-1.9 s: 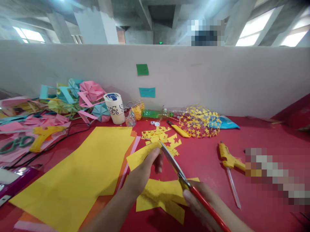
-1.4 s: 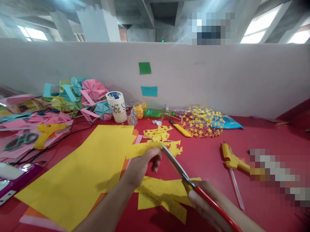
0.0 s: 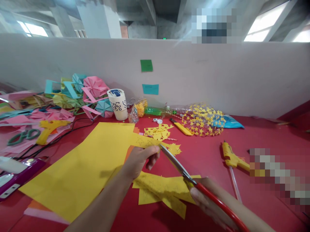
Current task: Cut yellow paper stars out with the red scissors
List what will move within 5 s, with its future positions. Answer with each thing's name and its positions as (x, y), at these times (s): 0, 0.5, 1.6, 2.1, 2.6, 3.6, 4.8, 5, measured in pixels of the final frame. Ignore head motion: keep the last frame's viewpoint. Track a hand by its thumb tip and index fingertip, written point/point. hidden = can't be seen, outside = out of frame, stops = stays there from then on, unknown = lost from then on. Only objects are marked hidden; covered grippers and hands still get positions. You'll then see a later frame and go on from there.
small yellow paper strip: (145, 142) (145, 141) (148, 153) (147, 151) (150, 136) (153, 130) (163, 128) (163, 128)
left hand: (157, 147)/(156, 159) (156, 145)/(156, 158) (163, 145)/(165, 161) (162, 145)/(165, 159) (160, 145)/(161, 154) (158, 141)/(158, 148) (160, 142)/(160, 147) (160, 141)/(160, 147)
right hand: (189, 186)/(202, 202) (186, 186)/(201, 200) (183, 183)/(190, 201) (184, 185)/(194, 199) (181, 191)/(196, 198) (186, 185)/(198, 200) (185, 187)/(193, 202) (182, 189)/(197, 202)

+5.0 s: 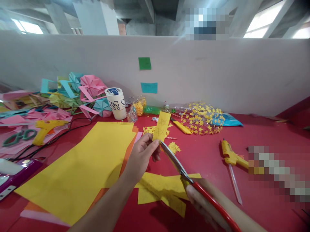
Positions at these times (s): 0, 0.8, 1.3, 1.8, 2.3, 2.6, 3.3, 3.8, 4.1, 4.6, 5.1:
small yellow paper strip: (162, 126) (161, 127) (152, 128) (151, 132) (151, 132) (155, 128) (171, 132) (173, 141) (173, 141) stops
left hand: (158, 140)/(159, 145) (157, 140)/(157, 146) (158, 142)/(159, 147) (162, 146)/(163, 153) (162, 145)/(163, 154) (160, 144)/(160, 151) (158, 142)/(159, 149) (157, 143)/(156, 149) stops

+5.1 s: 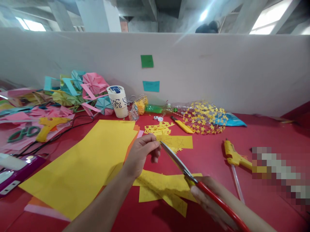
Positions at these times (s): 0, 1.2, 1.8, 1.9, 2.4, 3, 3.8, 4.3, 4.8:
small yellow paper strip: (175, 142) (170, 128) (172, 130) (175, 133) (179, 146) (172, 154) (172, 155) (171, 155) (169, 157)
right hand: (190, 185)/(188, 191) (183, 188)/(191, 202) (182, 188)/(189, 202) (183, 189)/(191, 204) (184, 185)/(196, 199) (188, 185)/(189, 200) (191, 188)/(191, 199) (196, 191)/(198, 201) (196, 191)/(200, 201)

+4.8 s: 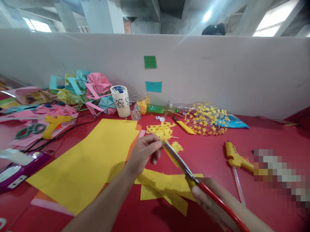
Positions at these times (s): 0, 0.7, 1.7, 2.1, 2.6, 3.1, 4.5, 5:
red-handled scissors: (194, 179) (194, 179) (191, 180) (190, 180) (191, 180) (196, 174) (229, 156) (222, 157)
small yellow paper strip: (171, 157) (172, 158) (183, 148) (181, 146) (177, 146) (177, 146) (205, 162) (192, 161)
left hand: (161, 142)/(162, 148) (161, 142)/(161, 149) (164, 143)/(162, 146) (164, 143)/(162, 146) (164, 144)/(162, 146) (163, 142)/(161, 145) (191, 159)/(188, 156) (184, 162)/(184, 160)
right hand: (197, 191)/(200, 201) (194, 188)/(193, 196) (177, 186)/(182, 192) (184, 197)/(195, 205) (184, 193)/(201, 200) (188, 180)/(199, 193) (203, 163)/(210, 163) (198, 164)/(205, 165)

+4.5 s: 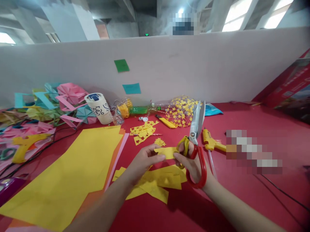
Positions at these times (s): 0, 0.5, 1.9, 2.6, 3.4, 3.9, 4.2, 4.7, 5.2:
red-handled scissors: (195, 143) (190, 145) (171, 163) (170, 162) (169, 163) (170, 163) (170, 163) (170, 162) (168, 164)
small yellow paper strip: (167, 153) (158, 154) (130, 133) (137, 140) (133, 141) (133, 141) (133, 141) (136, 139) (135, 141)
left hand: (163, 153)/(163, 150) (159, 156)/(159, 154) (137, 135)/(137, 138) (144, 140)/(145, 140) (144, 141)/(145, 147) (143, 141)/(144, 148) (143, 141)/(144, 149) (143, 140)/(148, 147) (144, 140)/(147, 149)
right hand: (174, 153)/(181, 152) (171, 155)/(178, 154) (167, 174)/(177, 177) (164, 171)/(176, 180) (163, 171)/(178, 179) (163, 171)/(177, 179) (163, 170)/(177, 178) (164, 168)/(177, 177) (162, 168)/(174, 181)

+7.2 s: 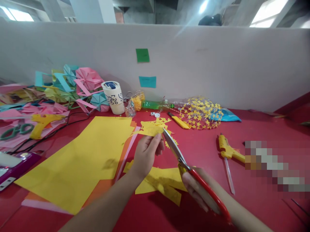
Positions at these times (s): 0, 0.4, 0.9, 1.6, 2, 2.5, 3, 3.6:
left hand: (160, 135)/(166, 147) (158, 134)/(160, 144) (156, 134)/(157, 142) (157, 135)/(157, 144) (157, 135)/(155, 145) (157, 136)/(155, 144) (157, 136)/(158, 147) (158, 137)/(156, 151)
right hand: (177, 176)/(190, 185) (177, 177)/(193, 186) (180, 177)/(194, 189) (180, 180)/(196, 190) (181, 176)/(195, 189) (181, 175)/(195, 188) (184, 173)/(193, 189) (183, 175)/(195, 191)

